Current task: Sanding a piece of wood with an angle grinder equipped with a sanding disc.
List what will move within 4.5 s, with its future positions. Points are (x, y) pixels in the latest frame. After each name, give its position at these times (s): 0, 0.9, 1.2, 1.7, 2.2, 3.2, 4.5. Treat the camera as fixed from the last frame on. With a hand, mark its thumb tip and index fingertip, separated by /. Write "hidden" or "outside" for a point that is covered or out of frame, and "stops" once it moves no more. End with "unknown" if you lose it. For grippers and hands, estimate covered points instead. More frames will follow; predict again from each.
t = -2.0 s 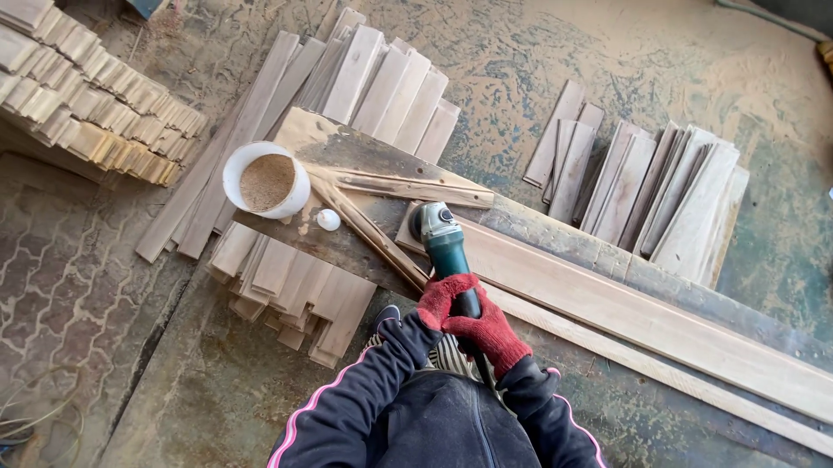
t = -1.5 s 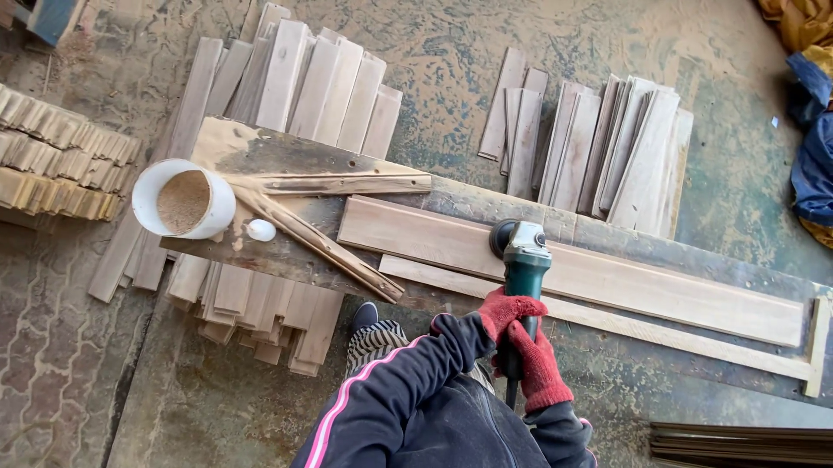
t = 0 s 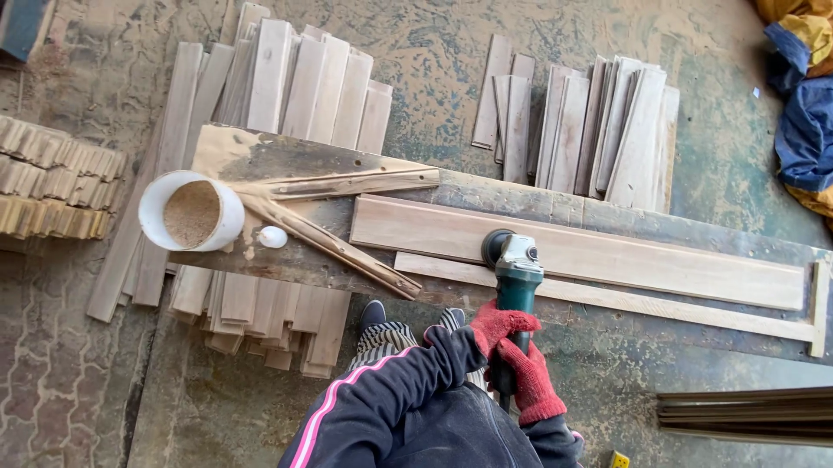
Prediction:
teal angle grinder with sanding disc: (515, 294) (429, 273) (471, 281) (432, 276) (507, 277) (388, 258) (542, 279)
left hand: (531, 325)/(522, 315) (449, 299)/(447, 290) (488, 311)/(481, 298) (458, 305)/(453, 294) (523, 307)/(515, 297) (417, 276)/(417, 273) (554, 309)/(545, 299)
right hand: (504, 345)/(500, 347) (432, 327)/(436, 319) (466, 336)/(468, 333) (441, 332)/(445, 324) (498, 325)/(494, 329) (407, 309)/(412, 299) (531, 319)/(519, 321)

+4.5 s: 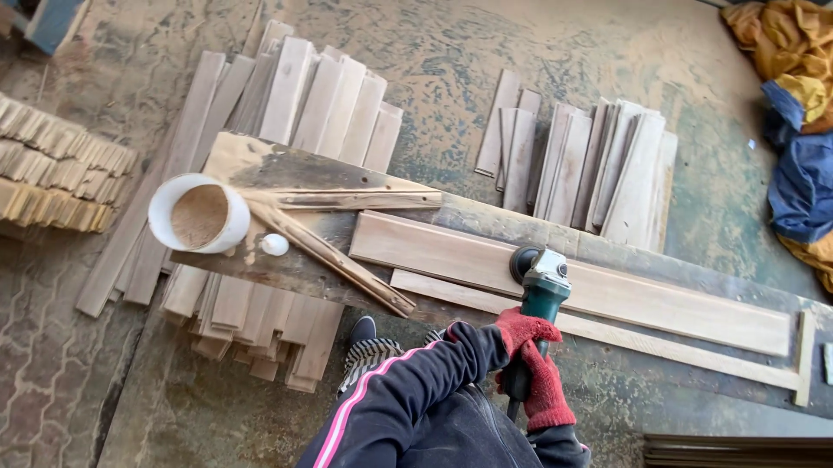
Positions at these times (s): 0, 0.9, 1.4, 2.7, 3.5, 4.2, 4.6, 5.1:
teal angle grinder with sanding disc: (540, 304) (391, 267) (429, 277) (426, 281) (518, 312) (390, 290) (522, 315) (530, 321)
left hand: (552, 335)/(543, 324) (415, 282)/(412, 277) (451, 301)/(448, 294) (448, 301)/(448, 297) (535, 323)/(531, 317) (413, 287)/(412, 289) (540, 331)/(535, 323) (550, 338)/(542, 328)
right hand: (528, 344)/(516, 345) (397, 307)/(401, 313) (437, 324)/(439, 327) (435, 329)/(436, 328) (511, 358)/(505, 363) (395, 344)/(410, 339) (515, 369)/(510, 363) (521, 372)/(514, 373)

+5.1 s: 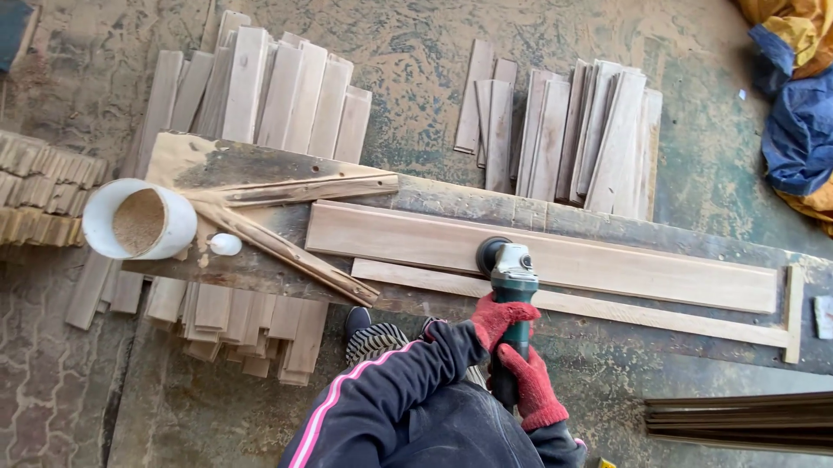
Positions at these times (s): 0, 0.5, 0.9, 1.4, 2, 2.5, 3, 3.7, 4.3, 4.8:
teal angle grinder with sanding disc: (513, 299) (427, 291) (521, 309) (476, 277) (447, 263) (390, 258) (444, 264) (547, 284) (428, 263) (358, 265)
left hand: (532, 315)/(525, 306) (448, 304)/(448, 297) (540, 324)/(533, 314) (492, 284)/(490, 280) (468, 266)/(461, 261) (415, 259)/(409, 258) (469, 272)/(460, 266) (568, 295)/(554, 287) (448, 265)/(442, 259) (386, 261)/(380, 258)
right hand: (507, 352)/(501, 353) (437, 348)/(440, 338) (514, 359)/(508, 359) (476, 321)/(473, 327) (436, 314)/(450, 319) (392, 308)/(409, 310) (437, 314)/(450, 317) (535, 323)/(528, 323) (413, 309)/(426, 314) (349, 315)/(370, 315)

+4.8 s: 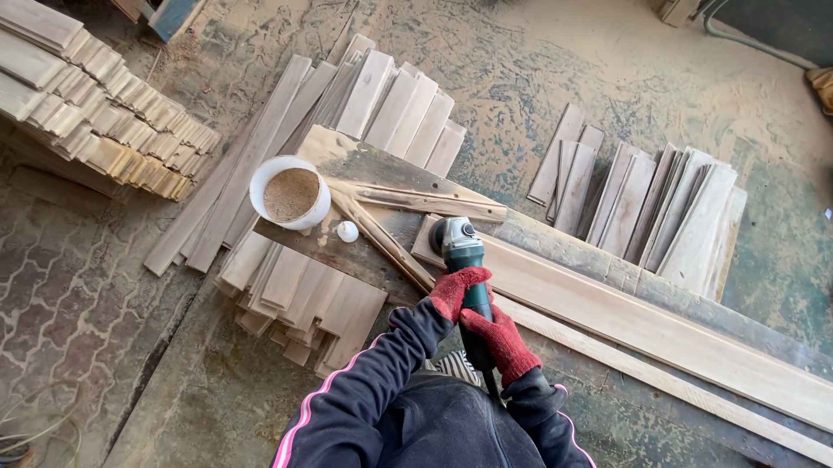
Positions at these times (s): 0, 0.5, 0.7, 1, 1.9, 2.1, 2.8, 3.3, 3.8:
teal angle grinder with sanding disc: (467, 272) (565, 310) (609, 331) (634, 348) (471, 271) (488, 277) (646, 361) (544, 312) (454, 286)
left hand: (493, 276)/(481, 271) (582, 322)/(574, 313) (628, 344)/(615, 335) (657, 363)/(638, 352) (494, 275)/(482, 271) (511, 285)/(498, 279) (663, 375)/(644, 363) (565, 325)/(557, 316) (478, 293)/(471, 290)
right hand: (457, 316)/(469, 322) (555, 352)/(548, 353) (593, 369)/(583, 371) (617, 383)/(603, 383) (462, 315)/(474, 320) (478, 324)/(490, 329) (630, 392)/(616, 395) (539, 361)/(534, 355) (453, 338)/(462, 335)

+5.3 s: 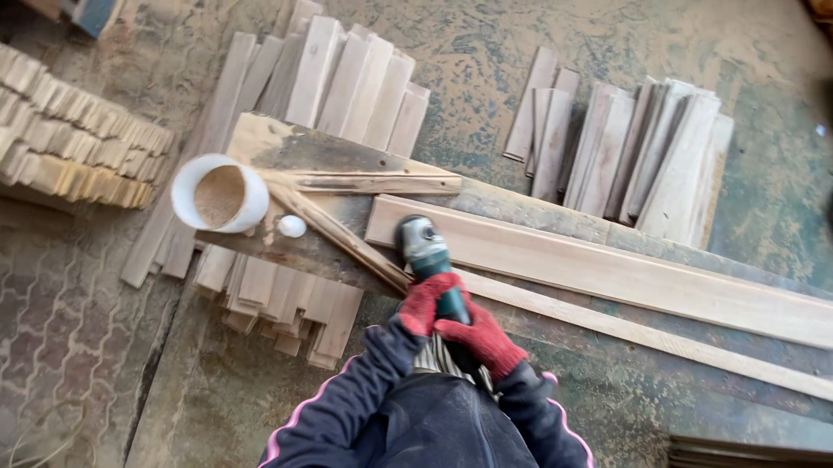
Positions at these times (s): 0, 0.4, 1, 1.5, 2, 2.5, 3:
teal angle grinder with sanding disc: (433, 269) (482, 264) (693, 321) (579, 287) (630, 302) (549, 281) (683, 326)
left hand: (458, 273)/(457, 275) (500, 267)/(497, 270) (728, 340)/(696, 325) (597, 298)/(590, 294) (645, 311)/(630, 306) (574, 288)/(561, 286) (706, 345)/(691, 336)
right hand: (430, 330)/(443, 317) (481, 319)/(489, 310) (680, 364)/(664, 361) (594, 344)/(579, 328) (617, 346)/(619, 350) (557, 337)/(558, 328) (666, 372)/(657, 369)

